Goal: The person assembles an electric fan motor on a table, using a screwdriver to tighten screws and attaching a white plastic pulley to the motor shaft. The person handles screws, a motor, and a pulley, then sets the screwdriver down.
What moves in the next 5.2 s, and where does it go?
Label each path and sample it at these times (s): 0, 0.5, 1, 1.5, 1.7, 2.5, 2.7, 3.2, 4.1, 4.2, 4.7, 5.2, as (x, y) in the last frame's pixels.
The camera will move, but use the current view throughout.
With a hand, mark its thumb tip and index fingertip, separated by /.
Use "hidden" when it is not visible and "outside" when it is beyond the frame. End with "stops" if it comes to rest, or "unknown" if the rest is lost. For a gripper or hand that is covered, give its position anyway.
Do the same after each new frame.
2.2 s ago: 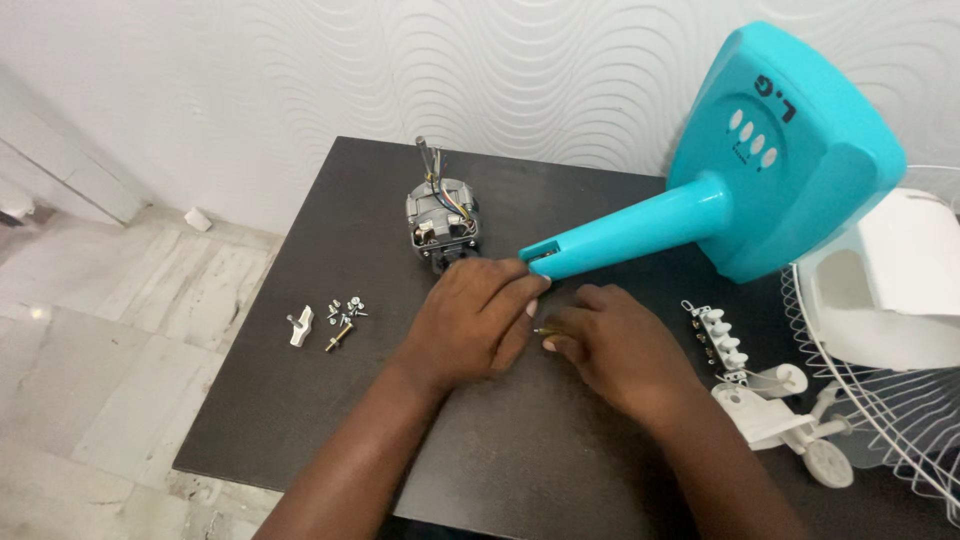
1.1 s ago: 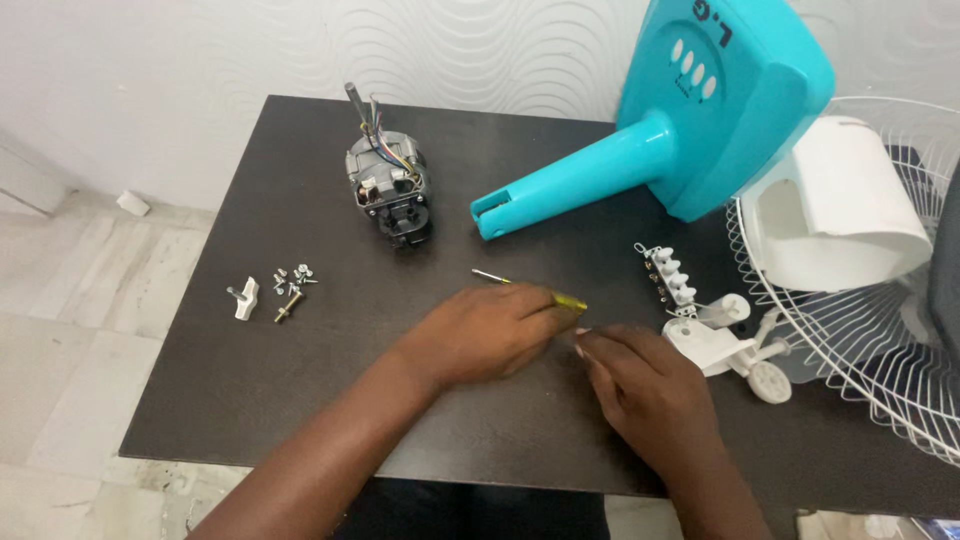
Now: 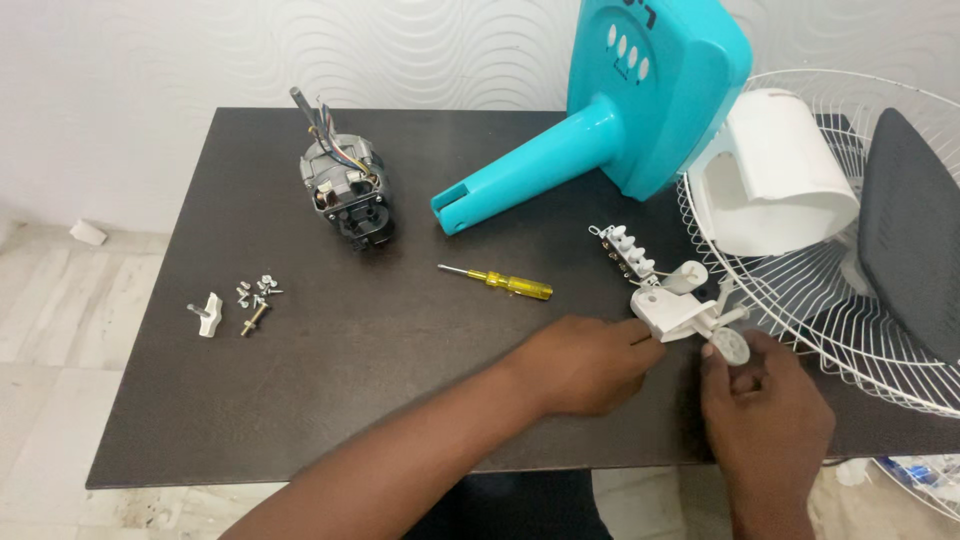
white plastic pulley: (730, 347) (699, 376) (594, 378) (449, 346) (414, 326) (375, 279) (369, 278) (368, 277) (368, 276) (368, 276) (361, 279) (356, 270)
left hand: (636, 380)/(641, 360) (646, 373)/(647, 357) (569, 388)/(587, 366) (421, 366)/(444, 338) (394, 347)/(410, 316) (357, 280)/(358, 264) (359, 281)/(355, 262) (332, 270)/(330, 254) (260, 274)/(241, 284) (263, 273)/(241, 284) (287, 255)/(273, 249) (350, 274)/(343, 267)
right hand: (710, 356)/(752, 341) (678, 383)/(716, 376) (597, 406)/(601, 376) (460, 371)/(457, 342) (423, 355)/(421, 323) (380, 304)/(380, 275) (377, 304)/(373, 273) (401, 274)/(402, 250) (381, 298)/(370, 269) (383, 299)/(373, 270) (380, 299)/(379, 276) (373, 294)/(369, 268)

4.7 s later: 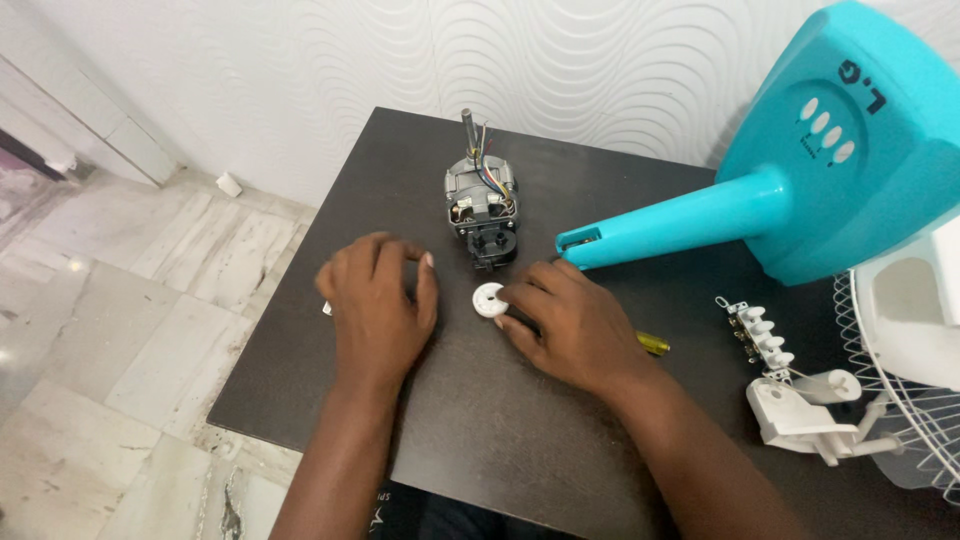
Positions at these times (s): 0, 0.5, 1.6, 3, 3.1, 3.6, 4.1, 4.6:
white plastic pulley: (489, 300) (487, 292) (494, 293) (470, 246) (474, 239) (479, 233) stops
left hand: (426, 262)/(414, 253) (482, 294)/(475, 285) (473, 286)/(465, 280) (452, 240)/(451, 237) (456, 230)/(455, 228) (460, 227)/(457, 222) stops
right hand: (503, 325)/(506, 301) (498, 318)/(500, 292) (504, 303)/(505, 288) (491, 302)/(497, 245) (493, 300)/(497, 242) (495, 296)/(501, 238) (493, 296)/(492, 236) (499, 290)/(510, 227)

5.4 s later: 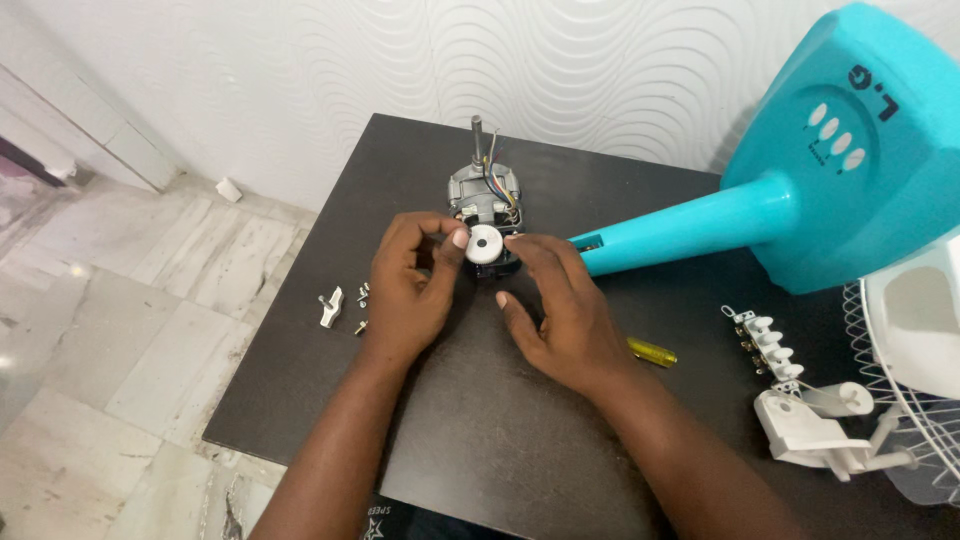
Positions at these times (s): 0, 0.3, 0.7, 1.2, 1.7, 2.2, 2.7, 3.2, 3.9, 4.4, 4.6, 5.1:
left hand: (463, 234)/(459, 229) (447, 230)/(443, 224) (461, 239)/(458, 225) (472, 245)/(476, 220) (472, 240)/(464, 217) (477, 240)/(479, 218) (479, 240)/(473, 219) (480, 241)/(471, 220) (478, 234)/(469, 221) (479, 232)/(474, 213) (457, 226)/(455, 214) (460, 245)/(462, 237)
right hand: (500, 302)/(508, 241) (501, 300)/(510, 240) (501, 302)/(504, 243) (499, 304)/(505, 243) (498, 305)/(504, 245) (498, 305)/(504, 244) (498, 306)/(504, 246) (497, 306)/(496, 251) (494, 308)/(490, 254) stops

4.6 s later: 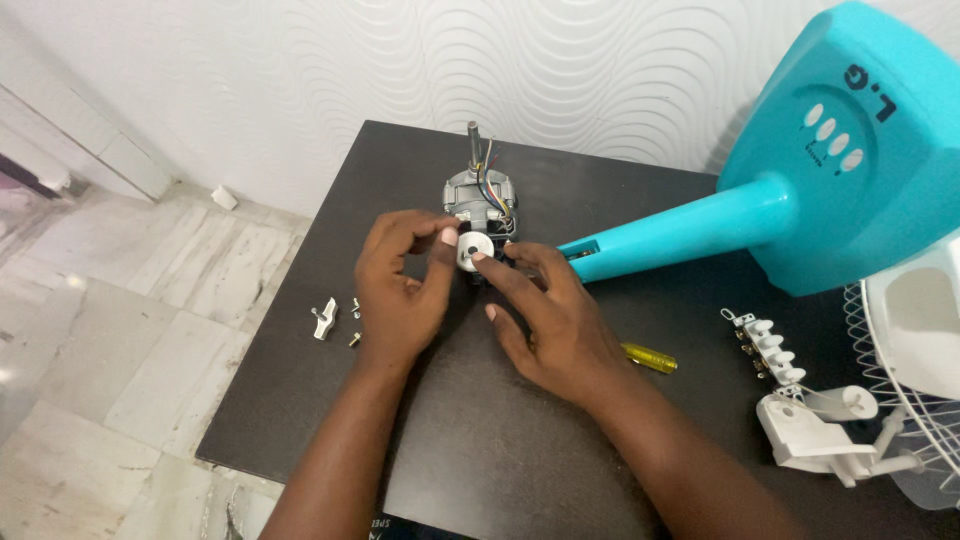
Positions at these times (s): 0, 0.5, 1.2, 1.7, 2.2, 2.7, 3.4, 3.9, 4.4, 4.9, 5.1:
left hand: (451, 234)/(448, 222) (454, 253)/(456, 245) (464, 254)/(468, 232) (467, 254)/(468, 235) (466, 253)/(479, 233) (464, 251)/(475, 232) stops
right hand: (488, 316)/(479, 259) (486, 319)/(479, 261) (486, 320)/(488, 252) (486, 315)/(483, 252) (485, 318)/(482, 252) (486, 320)/(485, 251) (485, 319)/(482, 250) (486, 317)/(492, 242) (487, 318)/(489, 244) (487, 320)/(496, 245) (485, 320)/(484, 256)

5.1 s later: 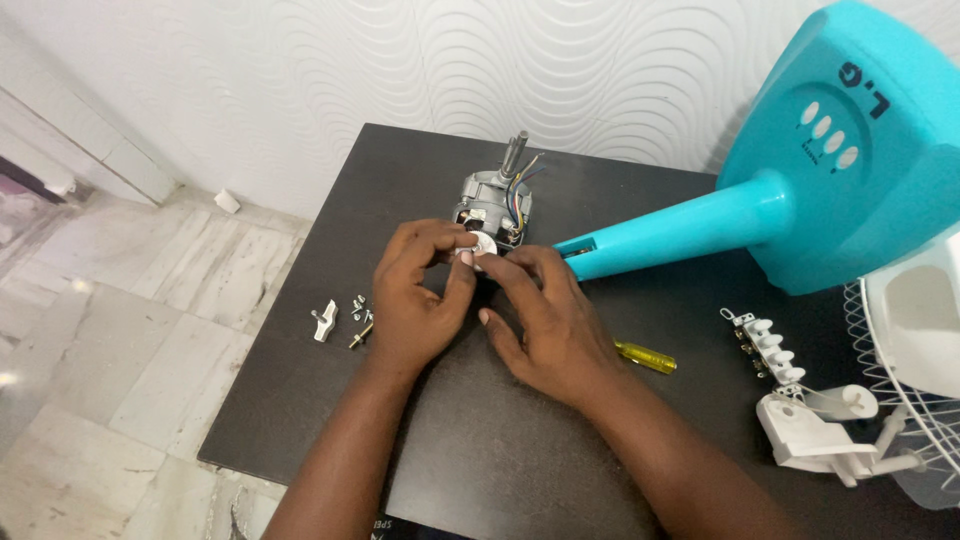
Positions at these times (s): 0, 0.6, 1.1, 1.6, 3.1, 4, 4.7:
yellow-handled screwdriver: (629, 351) (629, 351) (629, 351) (629, 351) (629, 351) (572, 334) (535, 278)
left hand: (463, 253)/(469, 236) (462, 255)/(463, 232) (462, 257)/(465, 225) (462, 254)/(472, 232) (503, 278)/(459, 226) (495, 279)/(451, 221) (490, 281)/(466, 224)
right hand: (484, 320)/(483, 257) (484, 321)/(487, 250) (485, 321)/(493, 246) (483, 322)/(479, 257) (512, 303)/(517, 267) (581, 355)/(576, 323) (538, 299)/(529, 262)

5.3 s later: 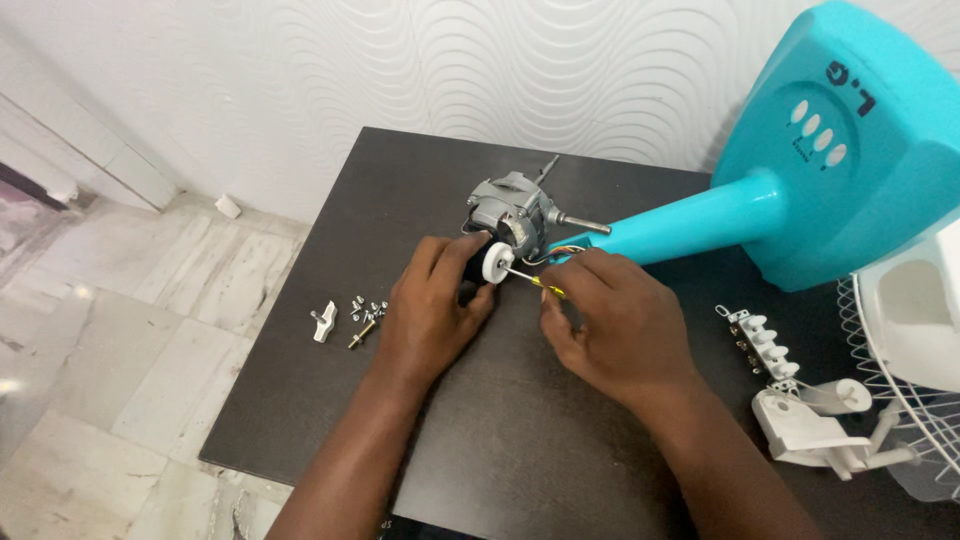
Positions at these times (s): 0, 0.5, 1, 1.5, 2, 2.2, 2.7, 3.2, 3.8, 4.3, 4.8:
left hand: (488, 287)/(480, 236) (489, 286)/(483, 238) (483, 288)/(481, 240) (483, 286)/(480, 237) (480, 285)/(479, 238) (480, 282)/(479, 236) (482, 286)/(479, 240) (476, 285)/(477, 240) (479, 281)/(447, 229) (480, 281)/(451, 230) (484, 280)/(462, 234)
right hand: (545, 295)/(548, 279) (547, 293)/(549, 277) (551, 293)/(551, 268) (540, 296)/(551, 272) (542, 292)/(561, 260) (531, 299)/(553, 256) (540, 294)/(552, 269) (538, 293)/(551, 258) (537, 295)/(549, 268) stops

